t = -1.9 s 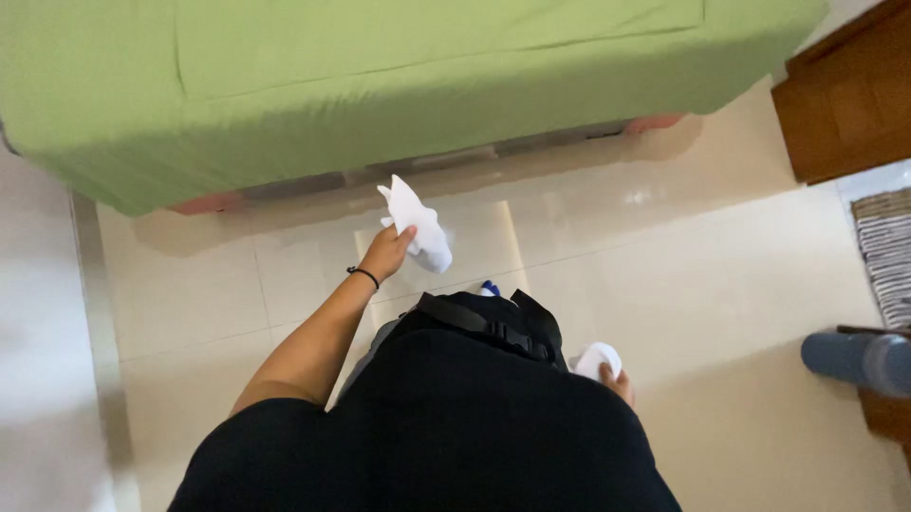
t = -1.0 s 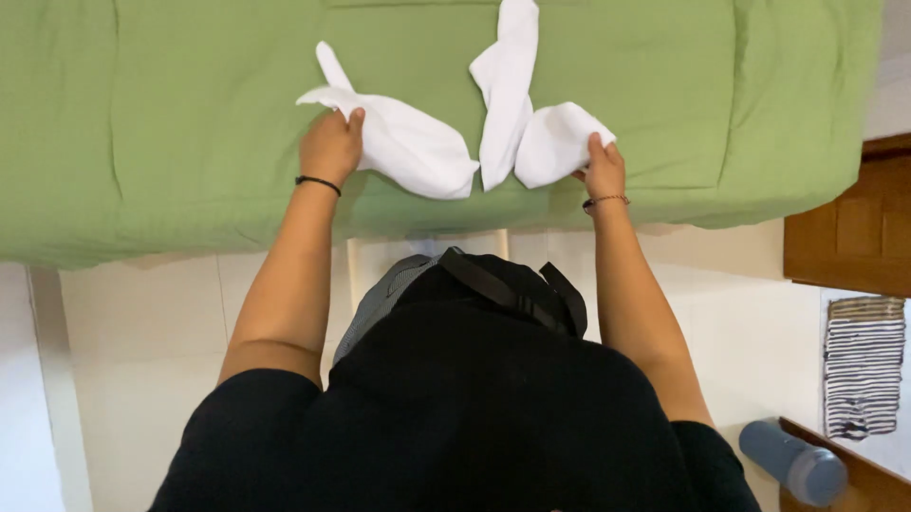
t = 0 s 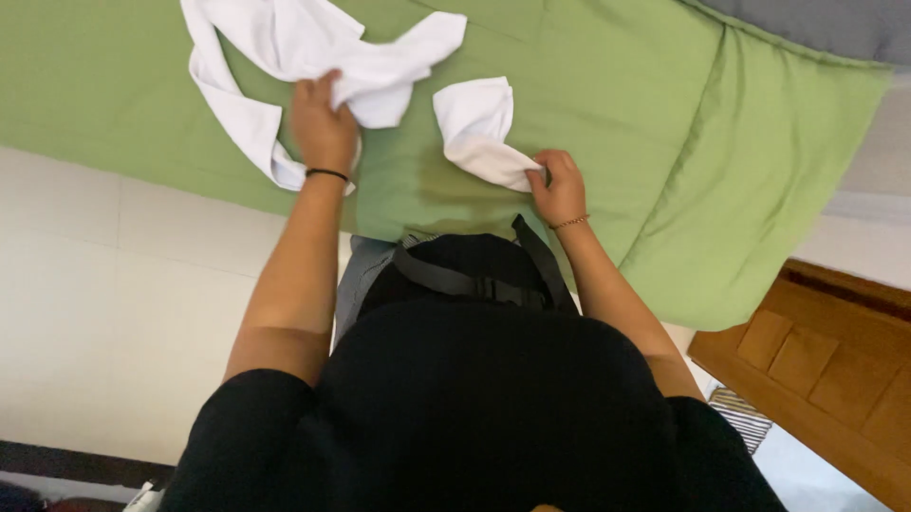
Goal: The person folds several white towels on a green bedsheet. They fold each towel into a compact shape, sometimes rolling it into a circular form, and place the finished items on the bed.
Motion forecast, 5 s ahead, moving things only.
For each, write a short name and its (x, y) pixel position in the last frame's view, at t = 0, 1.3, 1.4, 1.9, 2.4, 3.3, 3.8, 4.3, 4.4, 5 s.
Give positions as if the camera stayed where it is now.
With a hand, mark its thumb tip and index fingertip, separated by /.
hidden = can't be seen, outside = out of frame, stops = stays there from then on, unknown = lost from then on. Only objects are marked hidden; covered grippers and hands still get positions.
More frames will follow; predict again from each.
white washcloth with label: (480, 132) (545, 150) (555, 145) (517, 101) (513, 95) (492, 83) (485, 153) (476, 151) (476, 147) (482, 143)
white washcloth: (387, 68) (331, 44) stops
left hand: (349, 115)/(344, 76) (495, 118)/(489, 103) (497, 108)/(491, 91) (426, 160)/(433, 161) (411, 165)/(413, 156) (401, 152)/(396, 149) (383, 186)/(380, 165) (410, 189)/(411, 184) (409, 185)/(409, 180) (412, 185)/(416, 173)
right hand: (529, 172)/(538, 159) (618, 139)/(630, 120) (632, 133)/(647, 115) (551, 203)/(548, 197) (548, 178)/(540, 170) (562, 64)/(579, 27) (570, 186)/(574, 158) (527, 196)/(531, 190) (532, 188)/(535, 186) (532, 185)/(534, 179)

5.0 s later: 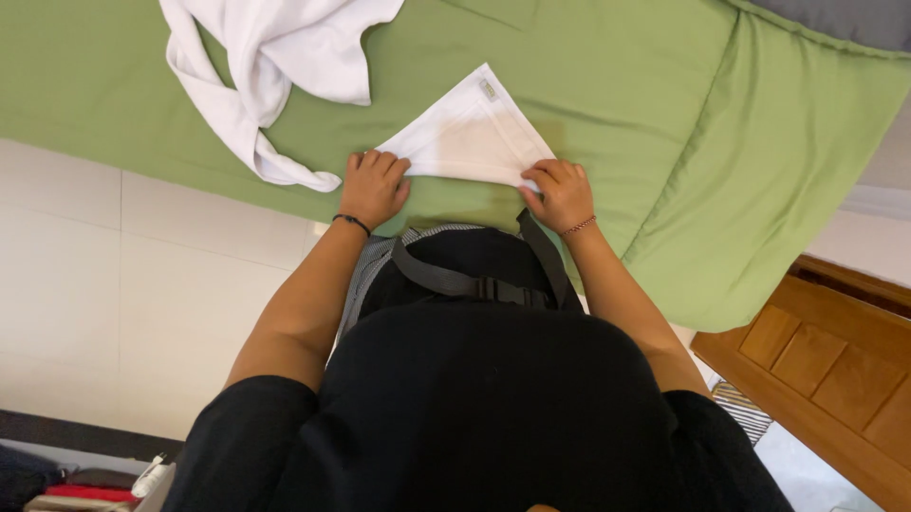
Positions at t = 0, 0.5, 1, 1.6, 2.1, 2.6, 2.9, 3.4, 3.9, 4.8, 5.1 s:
white washcloth with label: (474, 137) (474, 126) (478, 124) (476, 114) (475, 114) (475, 106) (477, 107) (480, 99) (480, 89) (472, 99) (472, 102)
left hand: (403, 178)/(406, 166) (404, 155)/(402, 153) (405, 151)/(409, 149) (410, 134)/(408, 127) (414, 135)/(409, 122) (416, 113)/(410, 104) (417, 114)/(415, 103) (432, 106)/(427, 100) (439, 97)/(426, 99) (444, 151)/(443, 139) (472, 146)/(482, 120)
right hand: (526, 182)/(527, 176) (528, 163)/(532, 165) (533, 163)/(523, 161) (525, 146)/(527, 139) (521, 153)/(526, 138) (528, 124)/(535, 118) (517, 137)/(531, 118) (526, 111)/(534, 111) (517, 108)/(527, 110) (508, 149)/(503, 138) (487, 148)/(483, 138)

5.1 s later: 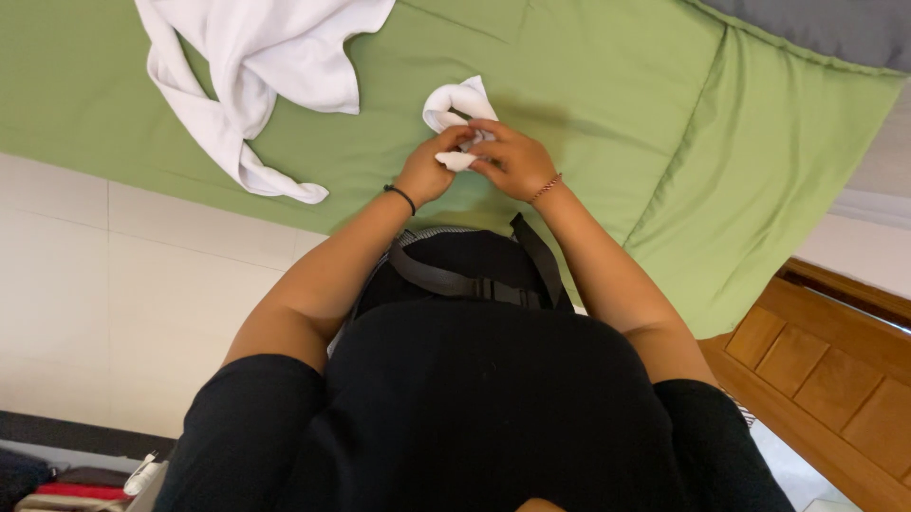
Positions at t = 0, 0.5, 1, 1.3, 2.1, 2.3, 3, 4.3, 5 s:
white washcloth with label: (460, 114) (467, 118) (479, 115) (478, 122) (473, 116) (470, 113) (464, 112) (466, 104) (471, 128)
left hand: (460, 156)/(470, 131) (438, 134)/(446, 128) (453, 118)/(455, 122) (467, 132)/(467, 132) (459, 141)/(458, 138) (459, 141)/(458, 141) (453, 136)/(460, 135) (453, 121)/(451, 138) (463, 128)/(450, 112)
right hand: (474, 161)/(470, 151) (479, 159)/(477, 151) (497, 156)/(495, 147) (471, 159)/(468, 149) (475, 135)/(481, 130) (464, 133)/(475, 133) (467, 127)/(462, 111) (456, 125)/(464, 114) (476, 144)/(495, 120)

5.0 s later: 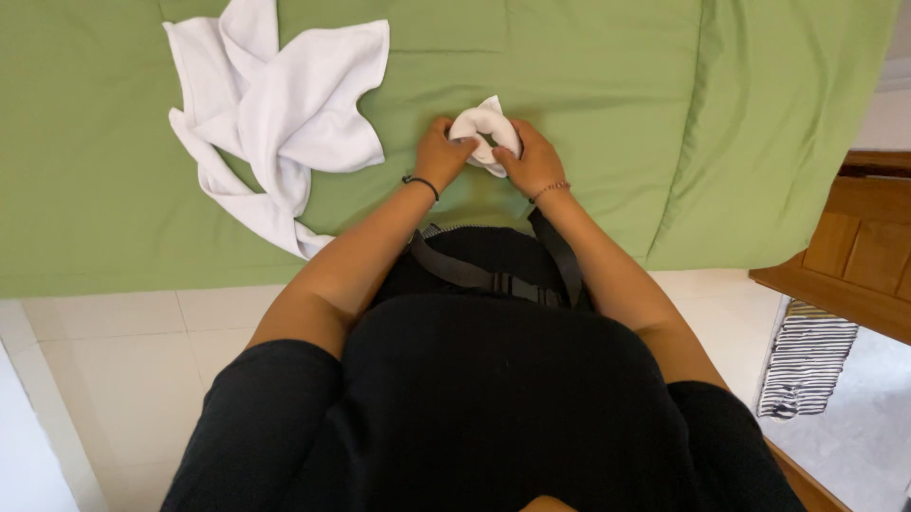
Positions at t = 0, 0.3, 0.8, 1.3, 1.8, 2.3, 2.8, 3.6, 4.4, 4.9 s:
white washcloth with label: (485, 137) (484, 139) (515, 142) (573, 71) (563, 69) (575, 74) stops
white washcloth: (313, 105) (313, 105) (313, 105) (313, 105) (313, 105) (313, 105) (313, 105) (291, 112) (437, 187) (397, 164)
left hand: (476, 139)/(459, 128) (484, 144)/(459, 126) (503, 143)/(485, 133) (553, 83)/(530, 77) (550, 77)/(517, 72) (397, 174)/(372, 160) (287, 202)/(246, 171) (359, 136)/(357, 131) (314, 161)/(320, 148) (253, 178)/(274, 158)
right hand: (495, 150)/(506, 122) (492, 146)/(496, 94) (519, 140)/(517, 115) (588, 52)/(575, 35) (576, 51)/(561, 18) (603, 136)/(602, 109) (460, 230)/(454, 213) (511, 219)/(508, 203) (522, 168)/(527, 163) (597, 150)/(590, 135)

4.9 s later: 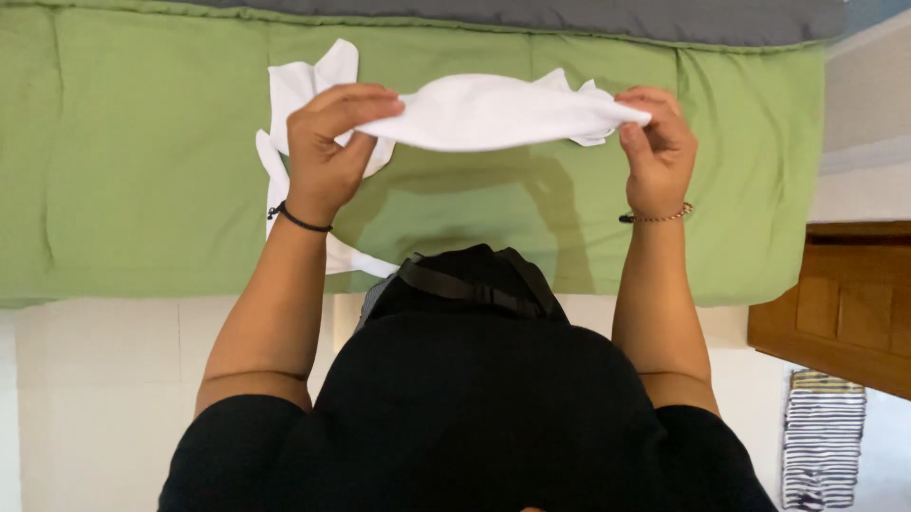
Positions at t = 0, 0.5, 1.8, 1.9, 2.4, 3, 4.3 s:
white washcloth: (484, 112) (458, 192) (488, 186) (488, 187) (491, 184) (486, 177) (487, 175)
left hand: (364, 127)/(391, 103) (419, 260)/(421, 252) (448, 264)/(444, 254) (449, 266)/(445, 254) (448, 261)/(446, 255) (440, 246)/(438, 244) (439, 249)/(441, 227)
right hand: (628, 123)/(622, 111) (531, 224)/(524, 224) (559, 221)/(552, 195) (564, 221)/(555, 198) (567, 210)/(563, 203) (560, 199)/(563, 196) (558, 202)/(549, 187)

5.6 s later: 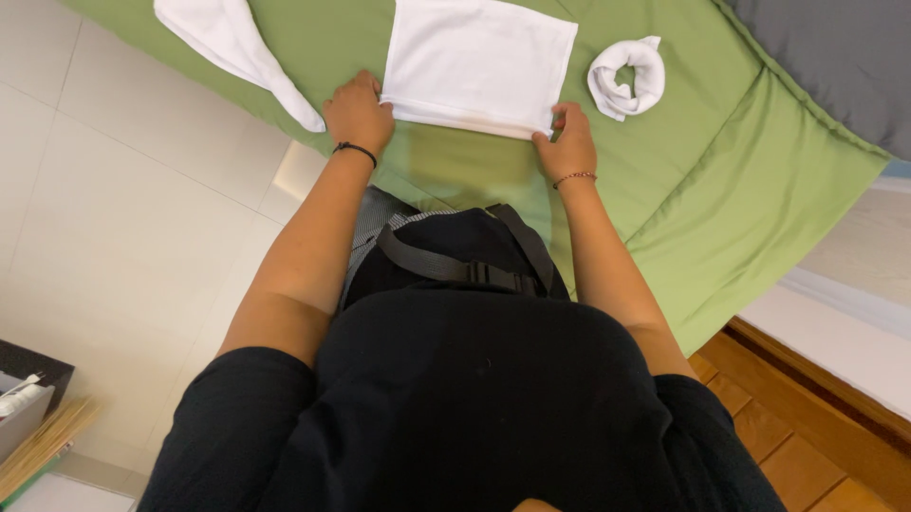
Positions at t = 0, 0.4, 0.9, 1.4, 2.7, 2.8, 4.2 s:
white washcloth: (477, 68) (477, 70) (469, 79) (468, 81) (468, 89) stops
left hand: (386, 106)/(377, 94) (388, 111)/(384, 94) (378, 112)/(385, 95) (383, 112)/(384, 99) (382, 117)/(399, 85) (382, 114)/(394, 92) (379, 108)/(390, 104)
right hand: (536, 135)/(554, 113) (535, 142)/(558, 95) (541, 142)/(538, 124) (541, 135)/(544, 128) (542, 137)/(534, 102) (541, 135)/(534, 107) (537, 133)/(541, 125)

